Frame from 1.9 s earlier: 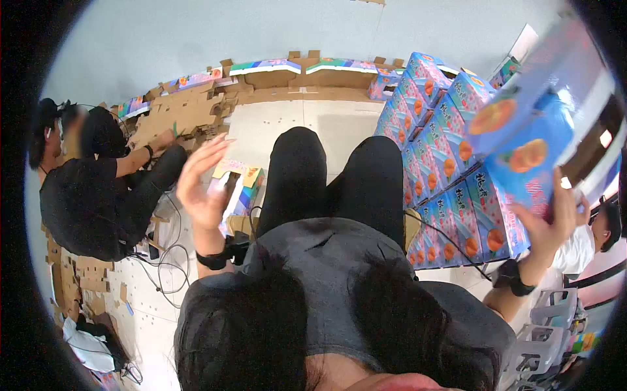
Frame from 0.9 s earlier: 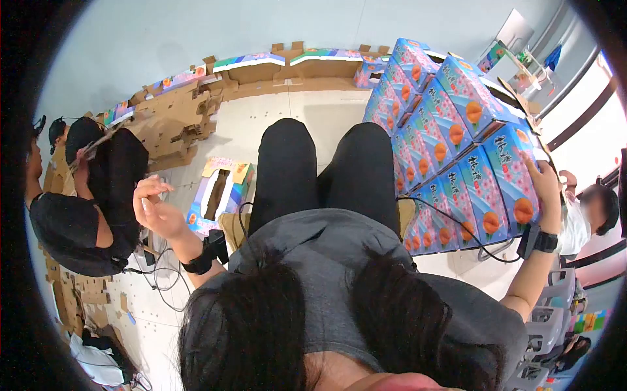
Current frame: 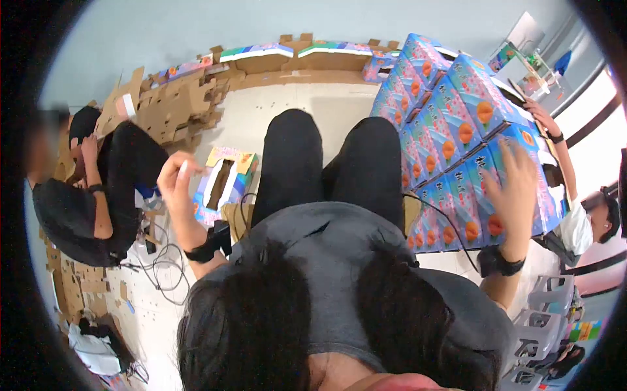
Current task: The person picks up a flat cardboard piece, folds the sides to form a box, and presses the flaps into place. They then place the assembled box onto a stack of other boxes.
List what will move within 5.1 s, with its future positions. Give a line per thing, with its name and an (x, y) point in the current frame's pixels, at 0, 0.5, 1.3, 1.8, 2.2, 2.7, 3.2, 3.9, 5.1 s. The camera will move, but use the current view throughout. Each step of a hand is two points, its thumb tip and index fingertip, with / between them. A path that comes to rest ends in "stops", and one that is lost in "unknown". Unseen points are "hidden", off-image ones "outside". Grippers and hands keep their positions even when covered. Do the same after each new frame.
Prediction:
blue peach-print cardboard box: (224, 185) (224, 185) (224, 185) (226, 180) (234, 160) (251, 100) (336, 36) (358, 70) (356, 88)
left hand: (187, 163)/(197, 165) (215, 187)/(211, 186) (238, 208)/(225, 208) (240, 209)/(222, 196) (253, 176)/(233, 168) (262, 126)/(240, 118) (339, 104)/(300, 72) (366, 182)/(350, 134) (307, 185)/(261, 120)
right hand: (490, 176)/(501, 143) (356, 165)/(385, 166) (358, 156)/(382, 159) (352, 147)/(379, 152) (355, 142)/(383, 153) (369, 150)/(391, 167) (377, 131)/(395, 96) (371, 162)/(387, 119) (385, 182)/(377, 145)

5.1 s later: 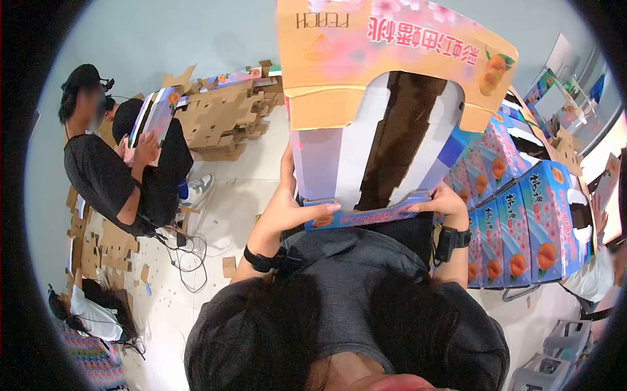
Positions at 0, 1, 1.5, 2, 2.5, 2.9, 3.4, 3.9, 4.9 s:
blue peach-print cardboard box: (392, 117) (411, 107) (411, 115) (406, 126) (414, 118) (417, 122) (422, 125) (419, 131) (401, 117)
left hand: (334, 206)/(298, 141) (347, 201)/(319, 143) (323, 204)/(292, 122) (327, 220)/(335, 181) (337, 187)/(314, 123) (334, 204)/(309, 126) (348, 200)/(334, 140) (354, 196)/(340, 148) (345, 116)/(353, 123)
right hand: (412, 212)/(409, 175) (426, 208)/(436, 168) (427, 224)/(431, 188) (480, 228)/(482, 190) (493, 187)/(503, 144) (498, 136)/(506, 116) (496, 143)/(506, 121) (496, 140)/(517, 123) (372, 198)/(390, 165)

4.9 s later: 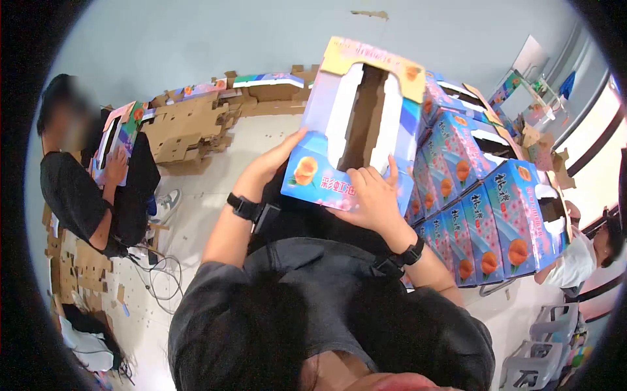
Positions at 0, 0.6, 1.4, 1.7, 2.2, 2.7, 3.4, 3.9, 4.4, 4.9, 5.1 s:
blue peach-print cardboard box: (361, 127) (380, 98) (476, 99) (484, 115) (480, 128) (486, 134) stops
blue peach-print box with pale pink end: (118, 143) (118, 143) (118, 143) (118, 143) (118, 143) (118, 143) (118, 143) (118, 143) (118, 143) (236, 189) (238, 180)
left hand: (304, 129)/(313, 136) (219, 152)/(235, 148) (227, 178)/(233, 177) (226, 178)/(232, 178) (223, 178)/(228, 178) (224, 177)/(231, 175) (185, 205)/(178, 199) (235, 219)/(231, 215) (246, 223)/(227, 207) (255, 214)/(234, 200) (255, 195)/(234, 186)
right hand: (334, 209)/(350, 176) (350, 172)/(379, 132) (451, 100)/(476, 88) (462, 107)/(488, 104) (466, 115)/(490, 115) (432, 126)/(438, 95) (356, 162)/(363, 160) (380, 167)/(382, 157) (383, 162)/(387, 163) (374, 156)/(377, 154) (375, 160)/(375, 154)

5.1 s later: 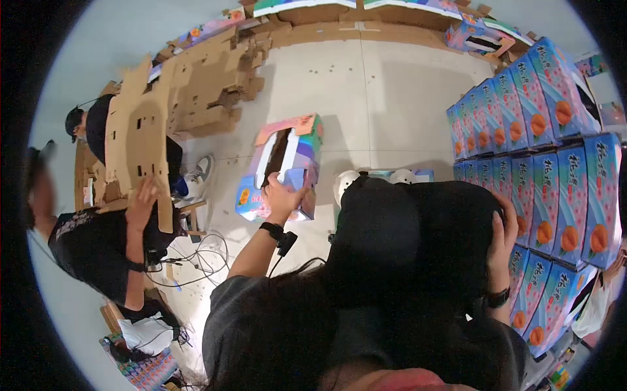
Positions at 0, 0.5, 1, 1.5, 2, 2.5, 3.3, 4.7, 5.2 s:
blue peach-print box with pale pink end: (280, 168) (284, 107) (503, 193) (517, 285) (509, 258) (515, 272) (494, 263) (495, 291) (504, 306)
left hand: (306, 188)/(276, 176) (321, 217)/(275, 208) (396, 342)/(361, 359) (416, 340)/(407, 353) (425, 346)/(439, 343) (460, 351)/(486, 353) outside/(471, 390) outside/(495, 358) outside/(492, 353)
right hand: (495, 214)/(495, 195) (503, 250)/(519, 237) (534, 370)/(541, 381) (539, 367)/(545, 371) (523, 304)/(519, 301) (519, 315)/(510, 313) (480, 321)/(486, 316) (478, 323)/(485, 317) (477, 378)/(473, 376)

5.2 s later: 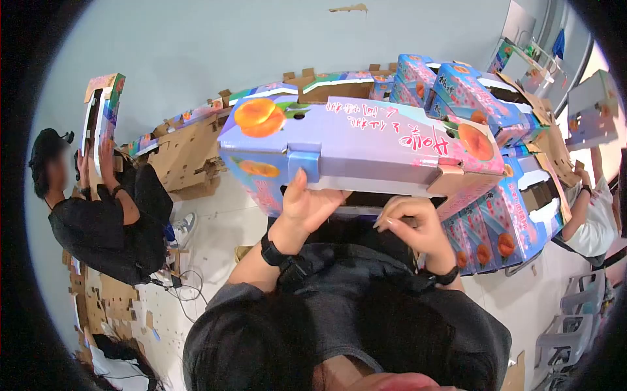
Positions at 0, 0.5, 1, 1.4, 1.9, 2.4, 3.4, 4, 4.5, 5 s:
blue peach-print box with pale pink end: (361, 156) (357, 164) (344, 164) (342, 153) (341, 158) (337, 156) (333, 165) (338, 168) (337, 169) (328, 168)
left hand: (294, 171)/(333, 145) (281, 195)/(328, 154) (279, 198)/(319, 158) (297, 210)/(357, 217) (238, 202)/(212, 156) (270, 190)/(244, 158) (273, 204)/(252, 181) (262, 221)/(242, 189) (223, 185)/(228, 142) (215, 167)/(229, 157)
right hand: (388, 221)/(386, 226) (444, 219)/(408, 167) (449, 174)/(418, 143) (438, 131)/(413, 114) (440, 136)/(411, 121) (398, 164)/(375, 153) (309, 217)/(317, 200) (307, 232)/(321, 209) (306, 241)/(324, 215) (281, 265)/(295, 219)

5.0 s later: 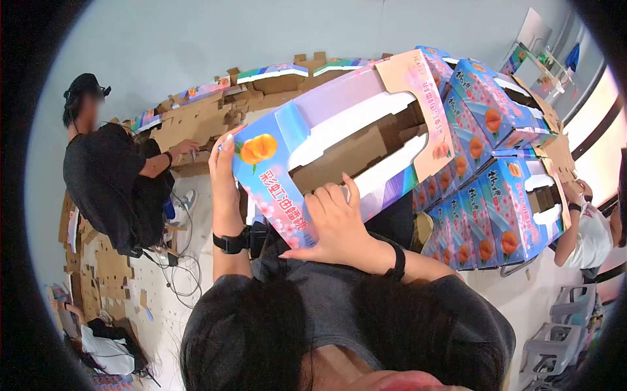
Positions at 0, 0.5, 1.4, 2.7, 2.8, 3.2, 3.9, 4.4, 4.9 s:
blue peach-print box with pale pink end: (345, 149) (338, 149) (476, 108) (538, 197) stops
blue peach-print cardboard box: (136, 126) (136, 126) (136, 126) (136, 126) (136, 126) (136, 126) (243, 149) (244, 113) (244, 86)
left hand: (228, 139)/(243, 131) (229, 151)/(246, 144) (208, 169)/(237, 159) (255, 167)/(254, 156) (248, 171)/(244, 157) (233, 203)/(228, 200) (267, 221)/(246, 214) (268, 199)/(247, 194) (254, 152)/(234, 149)
right hand: (291, 245)/(310, 198) (288, 241)/(292, 178) (455, 238)/(438, 189) (359, 246)/(353, 232) (343, 225)/(337, 219) (334, 212)/(333, 219) (333, 212)/(337, 215) (332, 213)/(334, 218) (337, 207)/(335, 208)

